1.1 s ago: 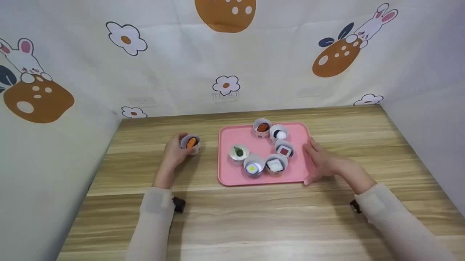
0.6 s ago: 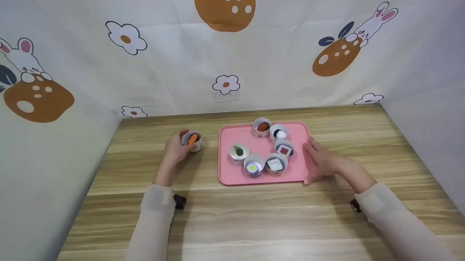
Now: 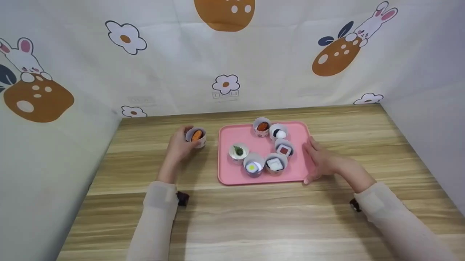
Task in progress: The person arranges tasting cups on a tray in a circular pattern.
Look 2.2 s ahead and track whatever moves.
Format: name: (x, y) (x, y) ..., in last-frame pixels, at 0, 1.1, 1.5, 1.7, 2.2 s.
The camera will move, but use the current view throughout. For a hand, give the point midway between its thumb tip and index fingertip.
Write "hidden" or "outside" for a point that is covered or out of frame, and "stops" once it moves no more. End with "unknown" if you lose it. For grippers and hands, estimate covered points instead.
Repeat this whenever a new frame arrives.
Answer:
tasting cup with orange salmon sushi: (196, 138) (209, 133) (218, 131) (221, 131) (232, 131)
left hand: (193, 135) (207, 130) (217, 129) (220, 129) (232, 130)

